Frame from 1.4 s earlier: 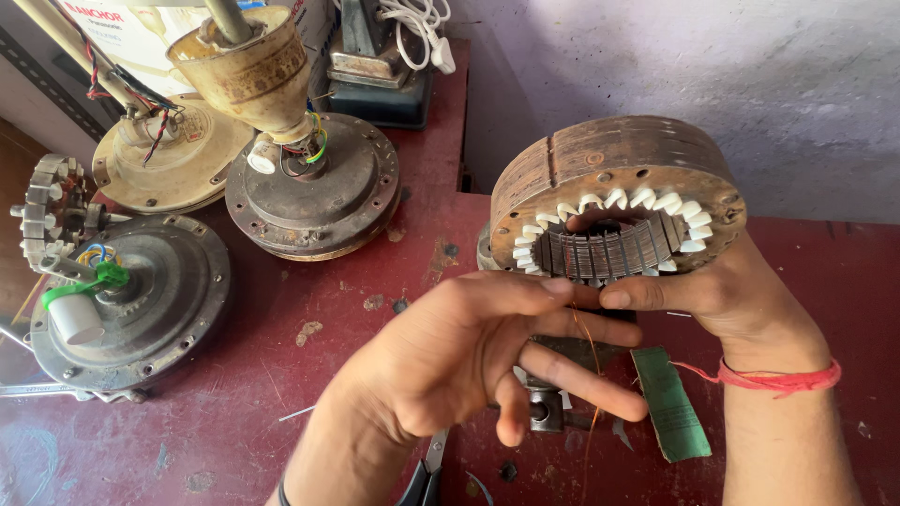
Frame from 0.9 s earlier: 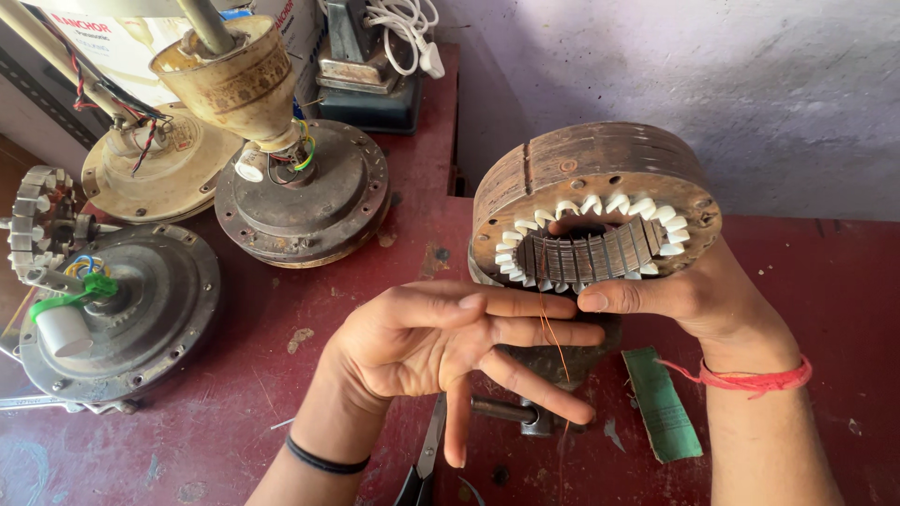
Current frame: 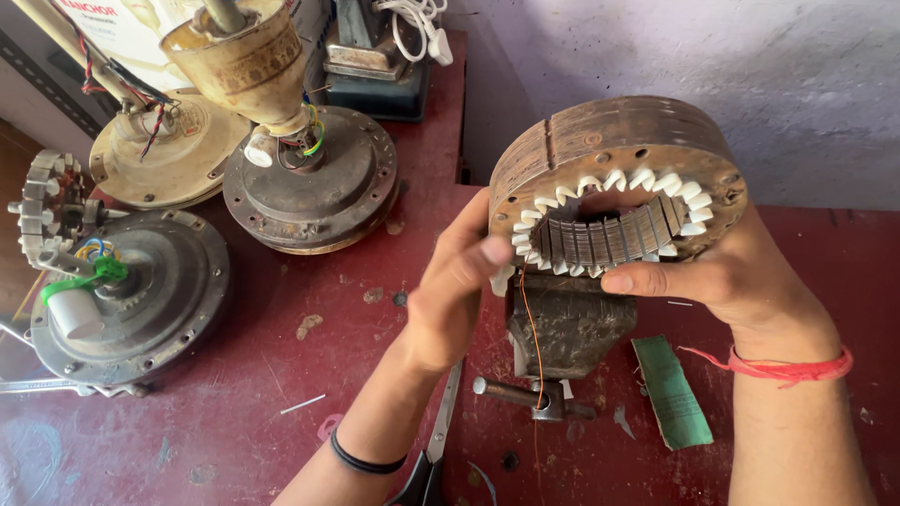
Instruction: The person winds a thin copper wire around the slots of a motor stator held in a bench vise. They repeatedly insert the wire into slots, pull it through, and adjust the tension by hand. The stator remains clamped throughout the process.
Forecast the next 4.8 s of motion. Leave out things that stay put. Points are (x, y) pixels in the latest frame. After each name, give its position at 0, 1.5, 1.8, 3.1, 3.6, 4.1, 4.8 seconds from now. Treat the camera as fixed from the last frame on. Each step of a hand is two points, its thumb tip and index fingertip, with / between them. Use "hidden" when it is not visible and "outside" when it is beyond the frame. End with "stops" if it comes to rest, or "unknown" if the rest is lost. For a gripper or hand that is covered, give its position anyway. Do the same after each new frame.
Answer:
thin copper wire coil: (533, 330) hidden hidden (726, 172) (544, 305) (585, 310) (560, 304)
left hand: (507, 246)/(545, 189) (538, 303)/(516, 197) outside (670, 499)/(663, 498) (568, 257)/(623, 285) (445, 205)/(476, 235) (358, 151)/(528, 184)
right hand: (614, 283)/(601, 195) outside outside unknown

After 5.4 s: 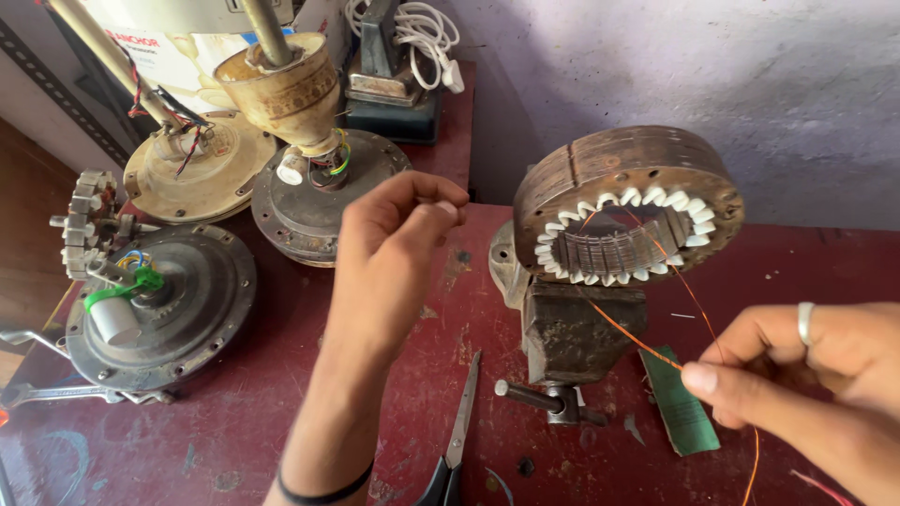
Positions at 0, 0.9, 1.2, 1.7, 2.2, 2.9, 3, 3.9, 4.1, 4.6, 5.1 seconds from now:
thin copper wire coil: (661, 330) (637, 291) (600, 301) (596, 302) (617, 297) (617, 301) (617, 301) (672, 291) (679, 281) (615, 332) (669, 381)
left hand: (446, 207)/(468, 204) (489, 234)/(561, 195) (496, 246)/(563, 197) (520, 294)/(555, 216) (586, 300)/(599, 217) (582, 302)/(589, 195) (585, 297)/(589, 192) (498, 245)/(549, 163) (478, 157)/(565, 168) (453, 143)/(479, 167) (657, 376)/(673, 351)
right hand: (694, 379)/(710, 376) (621, 333)/(633, 351) (596, 337)/(612, 364) (590, 339)/(614, 374) (587, 322)/(615, 365) (600, 334)/(625, 377) (605, 336)/(631, 380) (668, 338)/(668, 346) (680, 319)/(675, 335) (764, 454)/(804, 455) (670, 368)/(661, 368)

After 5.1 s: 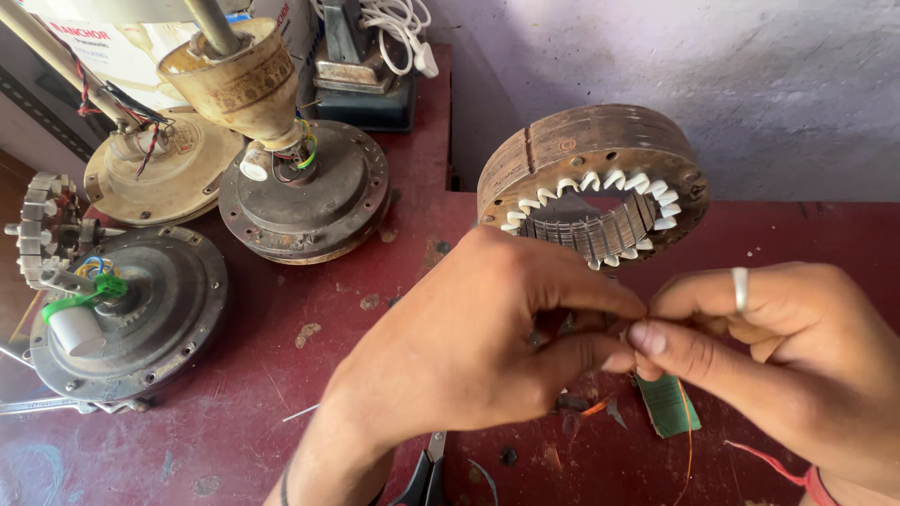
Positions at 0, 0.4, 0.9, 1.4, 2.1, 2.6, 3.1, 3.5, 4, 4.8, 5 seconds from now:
thin copper wire coil: (647, 358) (623, 347) (632, 359) (633, 351) (645, 338) (631, 315) (608, 294) (579, 329) (662, 278) (625, 304) (602, 298)
left hand: (628, 354)/(645, 327) (617, 297)/(618, 281) (599, 325)/(602, 305) (590, 325)/(601, 309) (604, 291)/(598, 301) (564, 282)/(558, 304) (540, 250)/(534, 281) (558, 255)/(545, 293) (423, 253)/(435, 196) (545, 170)/(571, 192) (532, 161)/(573, 181)
right hand: (651, 345)/(643, 345) (647, 340)/(645, 247) (629, 338)/(623, 304) (626, 333)/(620, 303) (648, 309)/(632, 282) (695, 348)/(675, 359) (706, 363)/(680, 376) (599, 417)/(587, 400) (676, 346)/(675, 335) (628, 345)/(622, 328) (606, 335)/(601, 320)

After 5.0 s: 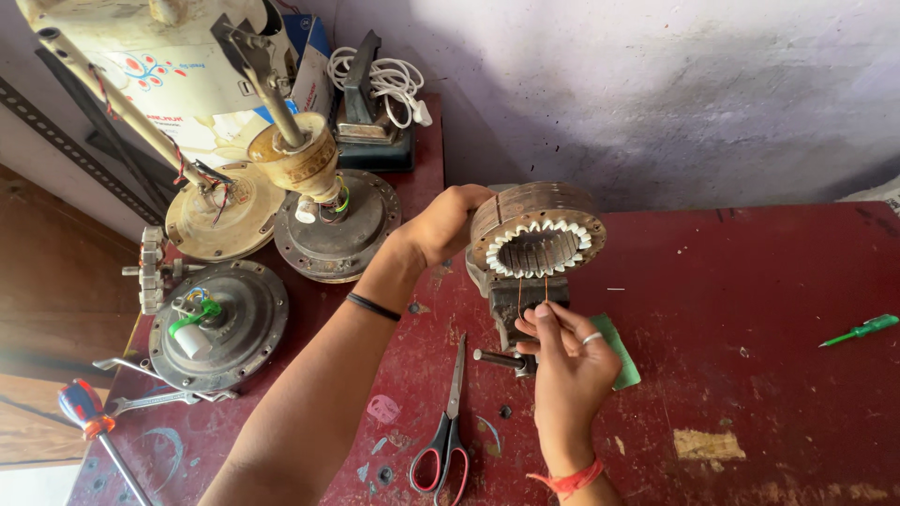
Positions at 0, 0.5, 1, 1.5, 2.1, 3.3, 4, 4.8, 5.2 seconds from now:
left hand: (496, 200)/(523, 212) (472, 218)/(492, 225) (487, 287)/(504, 215) (526, 284)/(513, 235) (526, 297)/(515, 238) (526, 288)/(515, 232) (524, 286)/(513, 231) (520, 288)/(509, 229) (531, 289)/(493, 224)
right hand: (545, 310)/(544, 302) (549, 295)/(544, 298) (544, 283)/(540, 289) (534, 300)/(545, 285) (533, 321)/(570, 213) (551, 297)/(538, 240) (550, 300)/(533, 251) (540, 279)/(539, 246) (545, 283)/(563, 270)

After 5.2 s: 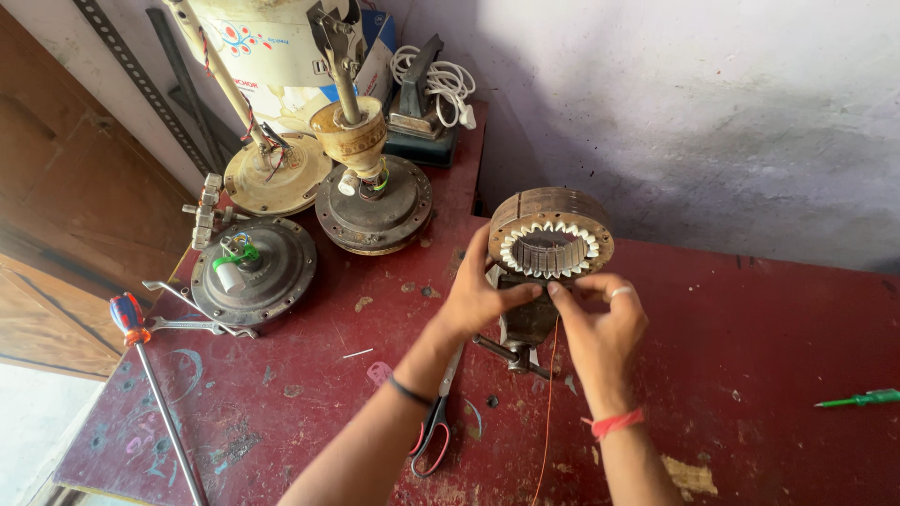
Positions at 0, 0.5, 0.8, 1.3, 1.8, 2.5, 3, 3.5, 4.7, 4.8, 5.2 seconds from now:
thin copper wire coil: (551, 292) (543, 286) (542, 285) (545, 278) (538, 280) (549, 284) (545, 284) (555, 284) (561, 289) (562, 289) (541, 284)
left hand: (538, 289)/(515, 224) (527, 283)/(517, 282) (530, 280)/(518, 281) (532, 268)/(526, 268) (525, 267)/(516, 281) (461, 248)/(474, 242) (527, 186)/(544, 221) (529, 182)/(550, 209) (503, 181)/(542, 221) (504, 181)/(542, 224) (503, 196)/(534, 220)
right hand: (555, 288)/(574, 280) (555, 282)/(563, 280) (553, 281)/(556, 277) (557, 278)/(561, 274) (552, 275)/(557, 270) (556, 285)/(568, 278) (552, 282)/(558, 281) (563, 277)/(570, 278) (557, 290)/(581, 284) (540, 298)/(565, 290) (528, 293)/(539, 289)

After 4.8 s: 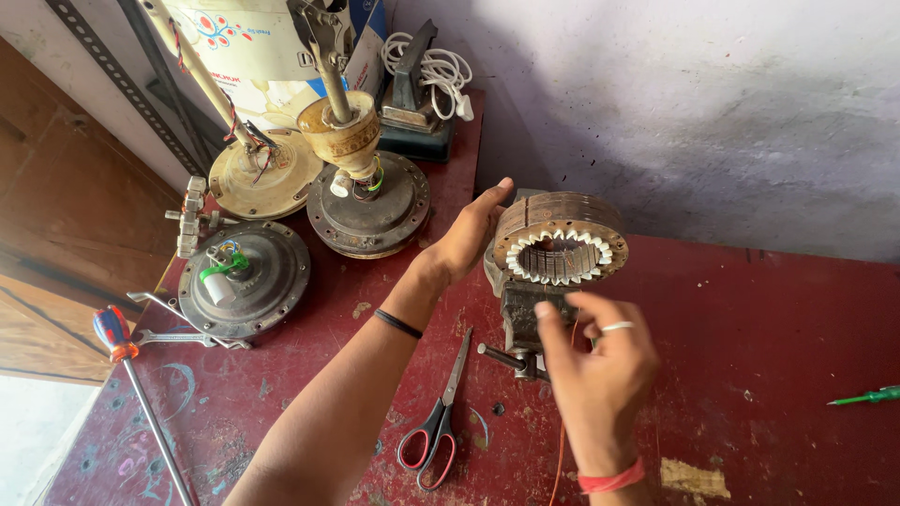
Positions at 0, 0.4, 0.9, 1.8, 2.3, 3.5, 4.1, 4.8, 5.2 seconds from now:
thin copper wire coil: (568, 295) (547, 291) (540, 286) (545, 285) (568, 302) (581, 282) (579, 287) stops
left hand: (505, 180)/(545, 225) (504, 196)/(538, 221) (509, 194)/(545, 213) (536, 290)/(538, 226) (539, 290)/(538, 227) (594, 288)/(573, 274) (589, 293)/(576, 266) (580, 295)/(575, 292) (582, 310)/(577, 295)
right hand: (546, 309)/(573, 299) (533, 303)/(544, 298) (530, 295)/(539, 291) (528, 292)/(538, 289) (573, 274)/(614, 215) (595, 287)/(576, 255) (594, 287)/(579, 261) (582, 286)/(582, 257) (584, 287)/(582, 259)

